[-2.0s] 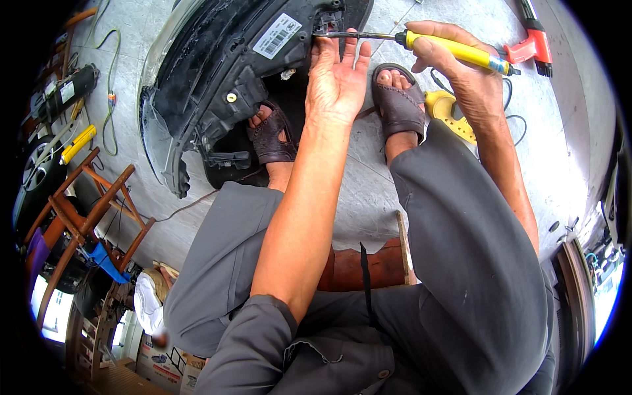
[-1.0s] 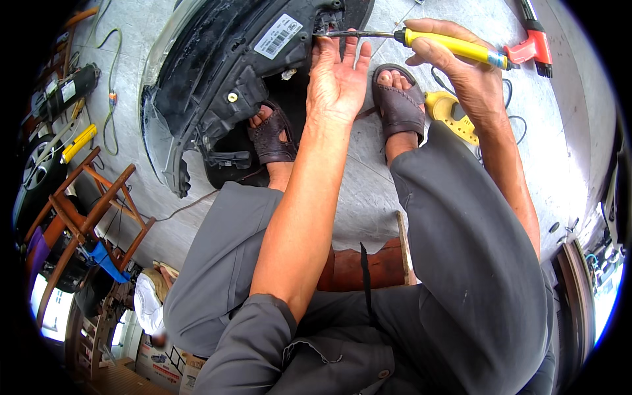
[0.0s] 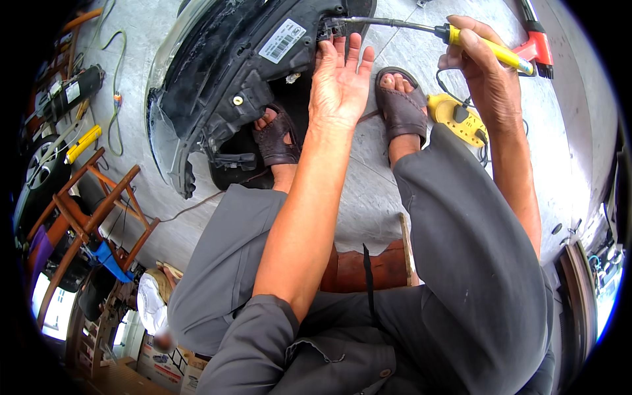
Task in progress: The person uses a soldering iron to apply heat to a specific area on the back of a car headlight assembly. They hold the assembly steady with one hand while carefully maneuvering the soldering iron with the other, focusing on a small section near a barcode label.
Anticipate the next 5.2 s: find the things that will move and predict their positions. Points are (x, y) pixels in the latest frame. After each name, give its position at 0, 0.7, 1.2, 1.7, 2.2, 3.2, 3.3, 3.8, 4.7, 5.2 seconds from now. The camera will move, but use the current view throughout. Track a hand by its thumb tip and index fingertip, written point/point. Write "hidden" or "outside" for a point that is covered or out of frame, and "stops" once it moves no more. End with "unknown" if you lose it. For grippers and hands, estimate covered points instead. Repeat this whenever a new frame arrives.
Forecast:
yellow-handled soldering iron: (454, 35) (415, 4) (365, 7) (364, 8) (354, 6) (358, 5) (359, 6) outside stops
left hand: (321, 43)/(331, 38) (330, 57)/(324, 41) (332, 53)/(329, 37) (333, 56)/(329, 38) (332, 56)/(327, 41) (331, 54)/(328, 37) (331, 55)/(328, 38) (332, 77)/(336, 61) (290, 129)/(285, 148) (291, 130)/(288, 149)
right hand: (464, 38)/(446, 22) outside/(421, 3) outside outside outside outside outside outside outside outside

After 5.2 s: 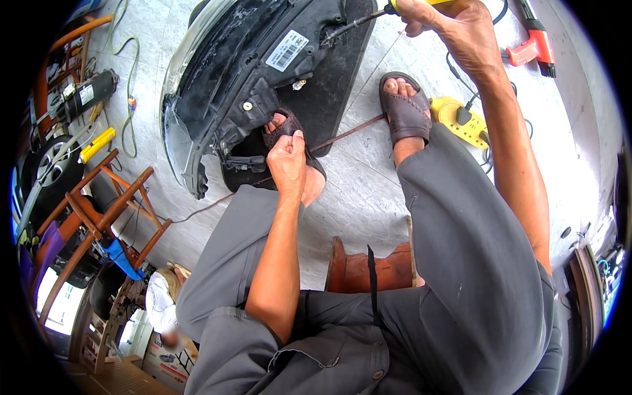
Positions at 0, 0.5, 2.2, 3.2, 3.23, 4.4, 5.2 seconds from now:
yellow-handled soldering iron: (397, 6) (383, 8) (381, 7) (409, 8) (407, 9) (401, 13) (403, 6)
right hand: (399, 1)/(401, 2) (386, 2)/(394, 9) (383, 2)/(394, 7) (411, 2)/(413, 6) (408, 4)/(410, 8) (406, 8)/(406, 14) (406, 3)/(407, 5)

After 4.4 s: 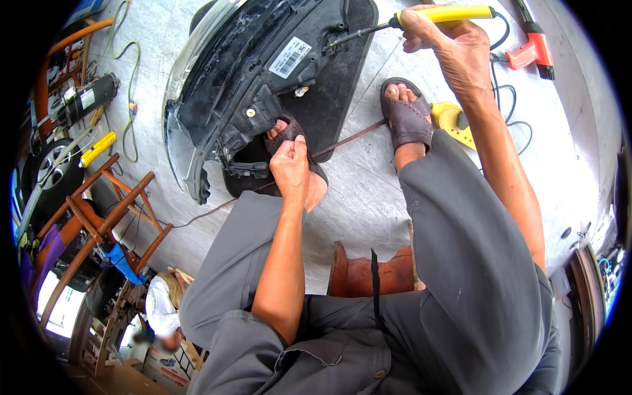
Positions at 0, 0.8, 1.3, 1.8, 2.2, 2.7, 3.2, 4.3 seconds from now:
yellow-handled soldering iron: (403, 20) (405, 13) (402, 16) (414, 19) (430, 23) (443, 32) (440, 38) (466, 39)
left hand: (300, 138)/(300, 159) (300, 138)/(299, 159) (299, 139)/(299, 159) (310, 123)/(315, 140) (328, 73)/(334, 66) (331, 54)/(340, 52) (330, 49)/(338, 49) (350, 48)/(351, 47)
right hand: (408, 15)/(408, 21) (409, 11)/(409, 12) (406, 12)/(406, 13) (418, 14)/(418, 15) (436, 24)/(435, 19) (451, 33)/(444, 25) (449, 44)/(441, 29) (476, 45)/(464, 32)

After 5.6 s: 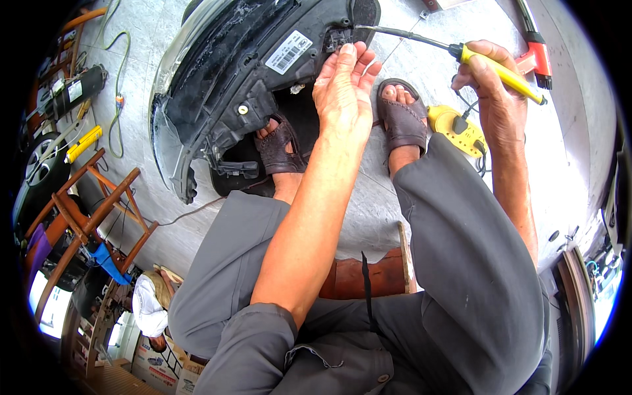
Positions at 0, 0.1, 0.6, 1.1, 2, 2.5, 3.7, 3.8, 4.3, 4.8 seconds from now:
yellow-handled soldering iron: (466, 53) (460, 55) (445, 56) stops
right hand: (475, 61)/(467, 46) (467, 66)/(461, 49) (454, 64)/(449, 50) unknown

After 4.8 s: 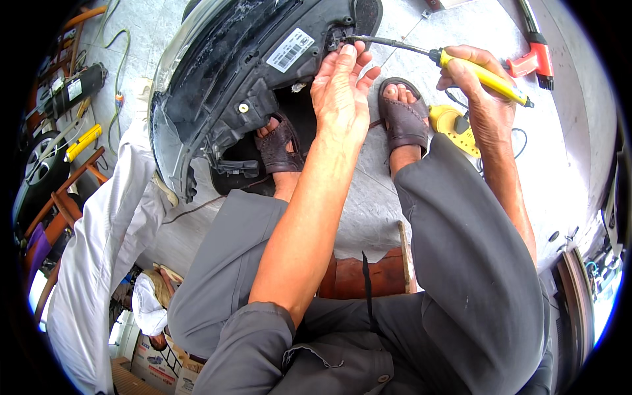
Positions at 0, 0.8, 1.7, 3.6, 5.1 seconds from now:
yellow-handled soldering iron: (444, 57) (446, 57) (467, 57) stops
right hand: (451, 66)/(449, 52) (455, 65)/(450, 49) (474, 62)/(465, 49) (470, 62)/(464, 46) (468, 63)/(462, 47)

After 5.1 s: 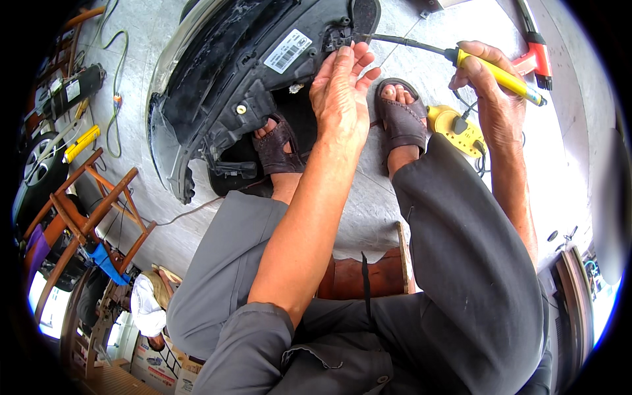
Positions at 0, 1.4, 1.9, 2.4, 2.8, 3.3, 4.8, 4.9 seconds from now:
yellow-handled soldering iron: (460, 56) (456, 58) (446, 60) (436, 62) (434, 63) (433, 61) (449, 60) (451, 60)
right hand: (467, 63)/(460, 47) (464, 64)/(457, 48) (453, 66)/(448, 50) (441, 70)/(436, 51) (439, 72)/(433, 52) (439, 71)/(432, 51) (458, 64)/(450, 47) (459, 64)/(451, 47)

